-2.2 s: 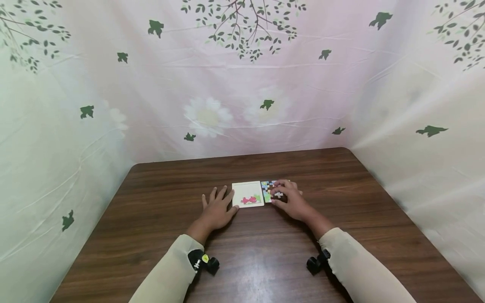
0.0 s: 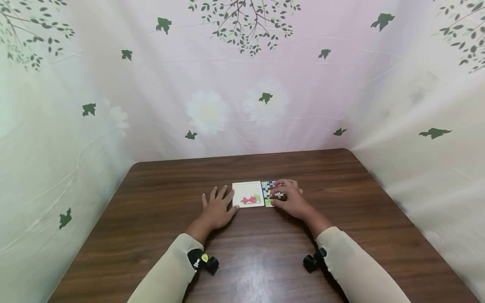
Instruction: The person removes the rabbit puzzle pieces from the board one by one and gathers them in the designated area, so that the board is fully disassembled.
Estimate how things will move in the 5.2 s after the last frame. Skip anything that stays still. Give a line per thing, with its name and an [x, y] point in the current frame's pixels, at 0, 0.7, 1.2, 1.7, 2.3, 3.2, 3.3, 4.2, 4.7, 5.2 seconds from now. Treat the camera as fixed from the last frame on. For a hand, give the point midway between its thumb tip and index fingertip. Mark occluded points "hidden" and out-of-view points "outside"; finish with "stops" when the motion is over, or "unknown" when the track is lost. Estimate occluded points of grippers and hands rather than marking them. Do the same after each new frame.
pink puzzle piece: [246, 200] [246, 200] [246, 200] [246, 200] [257, 185] [260, 180] [261, 180] [256, 176] [259, 176] [263, 176]
right hand: [274, 200] [260, 196] [255, 199] [252, 200] [255, 193] [257, 186] [258, 186] [255, 184] [257, 183] [265, 183]

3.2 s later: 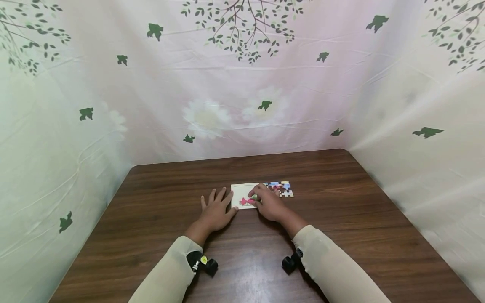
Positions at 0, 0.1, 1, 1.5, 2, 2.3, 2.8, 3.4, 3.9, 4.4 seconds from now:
pink puzzle piece: [245, 202] [245, 202] [243, 199] [246, 199] [253, 199] [262, 198] [272, 199] [277, 201] stops
right hand: [253, 202] [254, 202] [251, 200] [253, 199] [262, 198] [270, 198] [280, 199] [286, 201] stops

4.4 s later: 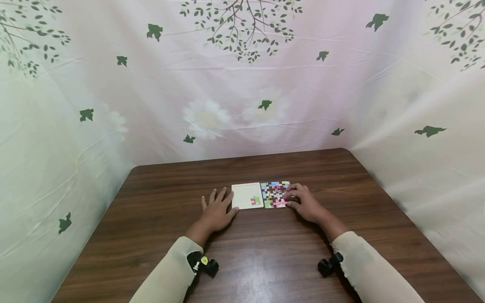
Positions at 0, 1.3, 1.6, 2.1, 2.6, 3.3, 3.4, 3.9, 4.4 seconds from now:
right hand: [289, 203] [288, 205] [288, 204] [285, 190] [271, 189] [263, 190] [262, 190] stops

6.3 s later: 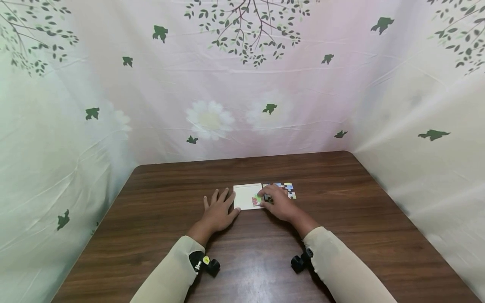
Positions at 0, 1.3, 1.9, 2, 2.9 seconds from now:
green and red puzzle piece: [257, 199] [284, 202] [293, 201] [293, 201] [299, 206]
right hand: [262, 201] [291, 203] [300, 202] [301, 203] [306, 208]

